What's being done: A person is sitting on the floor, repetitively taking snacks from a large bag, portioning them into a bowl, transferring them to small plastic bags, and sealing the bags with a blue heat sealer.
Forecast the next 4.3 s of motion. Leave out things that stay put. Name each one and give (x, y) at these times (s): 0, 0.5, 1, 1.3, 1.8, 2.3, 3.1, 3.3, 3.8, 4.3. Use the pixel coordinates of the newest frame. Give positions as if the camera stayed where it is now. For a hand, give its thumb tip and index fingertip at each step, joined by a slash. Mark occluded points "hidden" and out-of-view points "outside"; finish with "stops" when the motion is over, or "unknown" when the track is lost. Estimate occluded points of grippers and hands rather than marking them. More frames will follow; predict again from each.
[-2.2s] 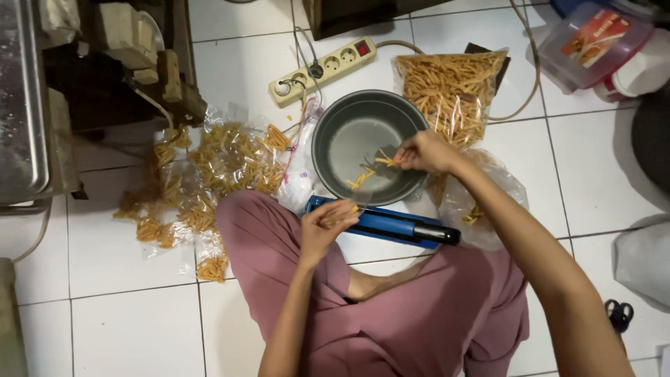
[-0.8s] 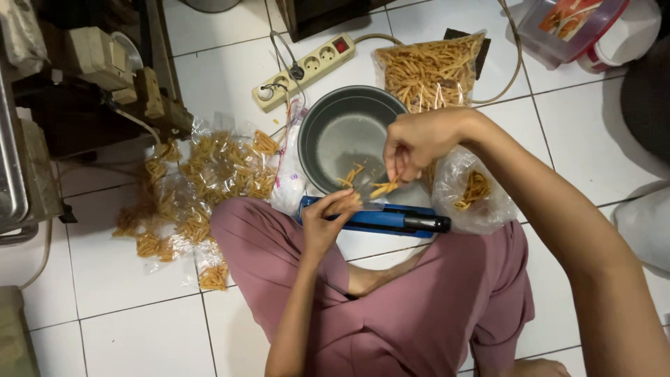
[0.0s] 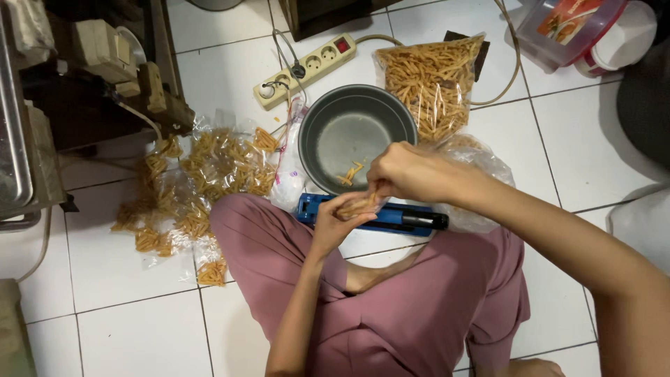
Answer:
small clear bag of snack sticks: (357, 205) (358, 211) (351, 213) (349, 210) (333, 206) (318, 202) (342, 203) (346, 204) (331, 205) (324, 205)
left hand: (379, 218)/(369, 192) (380, 224)/(368, 192) (377, 221)/(370, 191) (369, 212)/(365, 192) (331, 201)/(334, 189) (308, 190)/(313, 185) (356, 208)/(351, 192) (365, 213)/(359, 194) (345, 211)/(338, 189) (341, 211)/(329, 200)
right hand: (376, 199)/(379, 196) (367, 204)/(373, 196) (352, 216)/(381, 222) (357, 202)/(376, 207) (379, 112)/(376, 126) (355, 179)/(351, 172) (377, 171)/(379, 171) (370, 185)/(376, 180) (361, 152)/(362, 152) (367, 175)/(363, 166)

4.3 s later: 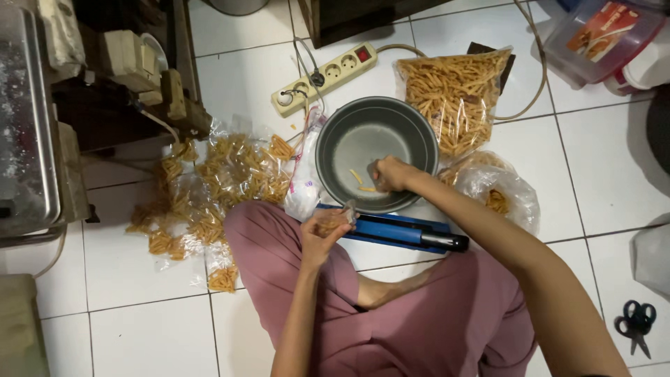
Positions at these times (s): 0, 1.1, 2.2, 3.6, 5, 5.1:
small clear bag of snack sticks: (337, 219) (373, 235) (342, 229) (373, 240) (385, 236) (385, 241)
pinch of yellow snack sticks: (359, 181) (359, 181) (360, 176) (395, 240) hidden hidden
left hand: (355, 226)/(343, 214) (389, 254)/(382, 232) (358, 241)/(351, 219) (387, 252)/(380, 229) (372, 229)/(383, 223) (376, 230)/(392, 224)
right hand: (380, 187)/(376, 177) (381, 226)/(385, 221) (358, 178)/(354, 169) (406, 238)/(406, 238) (402, 248)/(412, 242) (403, 255)/(410, 243)

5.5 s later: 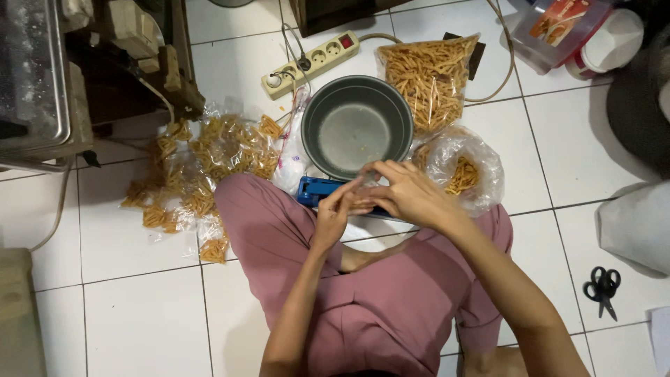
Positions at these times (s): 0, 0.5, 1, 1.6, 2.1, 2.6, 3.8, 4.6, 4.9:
small clear bag of snack sticks: (362, 195) (360, 198) (364, 204) (364, 227) (366, 247) (367, 236) (376, 239) (381, 249) (375, 242)
left hand: (353, 191)/(361, 177) (353, 191)/(358, 196) (360, 198)/(365, 198) (362, 222)/(364, 218) (369, 242)/(368, 235) (367, 230)/(366, 224) (374, 228)/(377, 227) (384, 243)/(382, 235) (379, 237)/(374, 232)
right hand: (368, 204)/(369, 199) (367, 204)/(379, 161) (369, 194)/(372, 198) (361, 225)/(365, 222) (367, 237)/(368, 231) (369, 223)/(372, 219) (383, 230)/(388, 227) (380, 240)/(382, 233) (375, 230)/(378, 223)

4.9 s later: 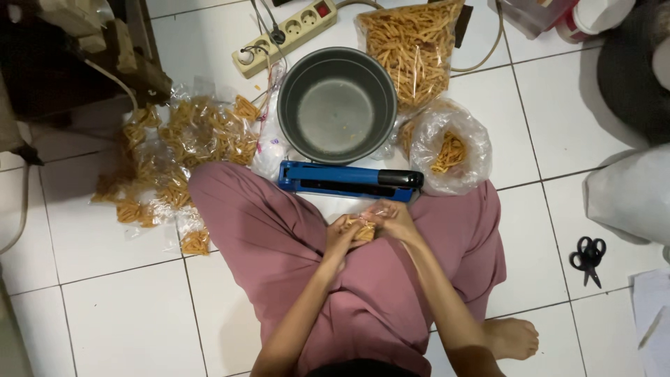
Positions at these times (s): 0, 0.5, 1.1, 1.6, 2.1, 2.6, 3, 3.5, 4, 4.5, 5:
small clear bag of snack sticks: (362, 227) (363, 223) (378, 210) (373, 202) (371, 201) stops
left hand: (366, 222)/(362, 217) (361, 215)/(359, 213) (378, 201)/(374, 200) (371, 194)/(369, 193) (370, 194)/(368, 192) (371, 194)/(367, 193) (371, 193)/(366, 193) (370, 194)/(367, 195) (371, 200)/(363, 198) (367, 201)/(362, 200) (379, 197)/(369, 196)
right hand: (361, 215)/(364, 208) (357, 210)/(362, 200) (446, 144)/(434, 149) (398, 173)/(382, 159) (400, 175)/(381, 154) (399, 176)/(380, 157) (397, 176)/(379, 159) (396, 174)/(377, 162) stops

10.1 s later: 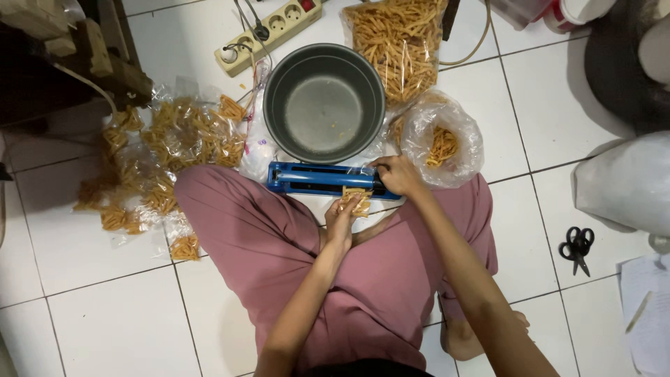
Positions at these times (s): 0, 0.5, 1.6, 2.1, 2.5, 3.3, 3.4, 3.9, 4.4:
small clear bag of snack sticks: (356, 200) (357, 200) (203, 163) hidden hidden hidden hidden hidden hidden
left hand: (363, 195)/(355, 196) (357, 192)/(351, 193) (187, 165)/(188, 165) (263, 167)/(262, 165) (259, 151)/(268, 137) (268, 148)/(267, 145) (265, 147)/(264, 147) (255, 137)/(246, 138) (239, 132)/(237, 127)
right hand: (378, 167)/(369, 166) (379, 168)/(368, 166) (440, 154)/(429, 143) (428, 154)/(434, 129) (424, 160)/(430, 140) (426, 162)/(433, 140) (429, 157)/(434, 144) (429, 163)/(434, 153) (429, 163)/(435, 148)

